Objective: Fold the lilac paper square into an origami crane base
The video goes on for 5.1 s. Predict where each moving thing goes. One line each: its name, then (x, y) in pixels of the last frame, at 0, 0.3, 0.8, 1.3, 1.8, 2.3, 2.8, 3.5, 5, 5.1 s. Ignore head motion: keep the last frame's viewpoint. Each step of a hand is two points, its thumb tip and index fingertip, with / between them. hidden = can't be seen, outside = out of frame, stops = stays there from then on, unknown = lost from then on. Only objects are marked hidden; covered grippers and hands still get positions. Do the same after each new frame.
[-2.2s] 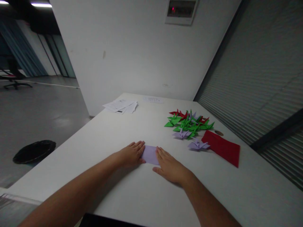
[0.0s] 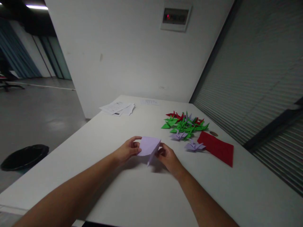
folded lilac paper square: (149, 148) (151, 152) (151, 157) (150, 154) (148, 151) (146, 160) (146, 161) (147, 162) (140, 168) (140, 168)
left hand: (143, 150)/(143, 140) (146, 156)/(146, 145) (147, 150)/(150, 149) (148, 154)/(145, 150) (147, 153)/(143, 146) (148, 154)/(144, 145) (147, 150)/(144, 146) (146, 153)/(143, 148) (145, 152)/(142, 152) (145, 153)/(143, 152)
right hand: (155, 153)/(154, 146) (154, 152)/(154, 151) (154, 152)/(157, 157) (155, 151)/(159, 155) (156, 150)/(159, 148) (153, 155)/(154, 153) (153, 155)/(154, 154) (154, 159)/(153, 153) (153, 172)/(148, 166) (152, 171)/(148, 166)

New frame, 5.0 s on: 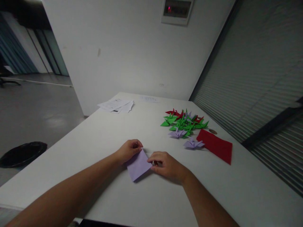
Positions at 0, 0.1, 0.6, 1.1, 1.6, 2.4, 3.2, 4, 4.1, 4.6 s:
folded lilac paper square: (138, 165) (138, 165) (140, 168) (149, 158) (152, 158) stops
left hand: (144, 150)/(141, 149) (144, 150)/(141, 149) (143, 154)/(144, 152) (139, 159)/(144, 165) (139, 171)/(148, 168) (136, 177)/(146, 173) (135, 176)/(146, 173) (140, 171)/(152, 166) (140, 170)/(150, 169) (140, 170)/(151, 171)
right hand: (151, 169)/(146, 164) (150, 169)/(146, 164) (149, 168)/(146, 167) (154, 163)/(152, 165) (156, 155)/(156, 158) stops

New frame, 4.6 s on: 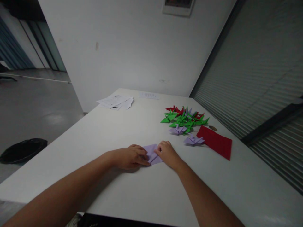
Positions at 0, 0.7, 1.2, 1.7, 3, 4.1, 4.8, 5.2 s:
left hand: (141, 166)/(151, 167) (139, 169)/(149, 171) (142, 168)/(150, 171) (141, 167)/(148, 170) (140, 162)/(149, 167) (139, 161)/(145, 168) (137, 163)/(144, 172) (136, 159)/(144, 165)

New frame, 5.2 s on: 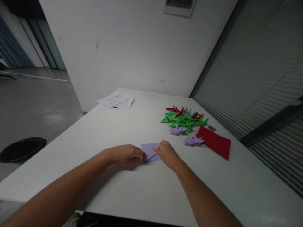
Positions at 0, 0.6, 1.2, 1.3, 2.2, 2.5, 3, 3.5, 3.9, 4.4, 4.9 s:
folded lilac paper square: (151, 152) (151, 152) (151, 152) (151, 152) (152, 157) (152, 158) (151, 155) (149, 151) stops
left hand: (136, 158)/(144, 164) (140, 163)/(149, 167) (139, 164)/(147, 172) (138, 163)/(150, 170) (150, 169)/(158, 164) (147, 172)/(156, 168) (148, 177)/(155, 167) (150, 166)/(150, 153) (143, 153)/(146, 154) (144, 154)/(147, 154) (143, 157)/(146, 156)
right hand: (155, 149)/(158, 151) (155, 149)/(158, 151) (155, 148)/(161, 149) (155, 148)/(161, 149) (155, 149)/(161, 147) (154, 149)/(161, 147) (159, 143)/(163, 148) (155, 151)/(155, 150) (158, 152)/(155, 152) stops

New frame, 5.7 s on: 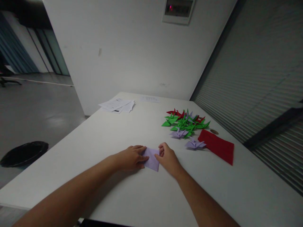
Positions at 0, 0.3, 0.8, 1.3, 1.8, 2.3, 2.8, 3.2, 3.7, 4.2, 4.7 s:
left hand: (143, 168)/(149, 159) (143, 168)/(149, 158) (141, 164)/(147, 156) (141, 164)/(146, 156) (141, 164)/(146, 155) (141, 165)/(147, 155) (141, 165)/(147, 155) (147, 165)/(147, 158) (144, 160)/(148, 157) stops
right hand: (156, 155)/(158, 149) (155, 156)/(151, 153) (153, 160)/(146, 156) (153, 161)/(146, 158) (153, 162)/(146, 158) (154, 165)/(146, 157) (155, 165)/(146, 157) (154, 164)/(146, 157) (154, 165)/(147, 162) (154, 166)/(147, 153) (154, 168)/(147, 154)

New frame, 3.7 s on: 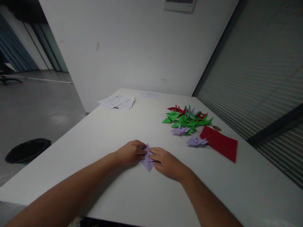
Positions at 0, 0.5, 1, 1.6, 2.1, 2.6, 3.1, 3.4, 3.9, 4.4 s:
left hand: (144, 158)/(148, 154) (144, 158)/(148, 155) (144, 160)/(148, 156) (143, 160)/(150, 156) (143, 161)/(147, 155) (143, 161)/(147, 155) (143, 162)/(149, 155) (143, 161)/(149, 155) (144, 162)/(148, 164) (144, 163)/(150, 165)
right hand: (154, 163)/(147, 159) (154, 163)/(147, 150) (155, 165)/(146, 152) (154, 165)/(146, 151) (153, 165)/(146, 152) (154, 167)/(145, 155) (153, 167)/(145, 156) (153, 167)/(144, 155) (153, 168)/(143, 157) (153, 164)/(148, 161)

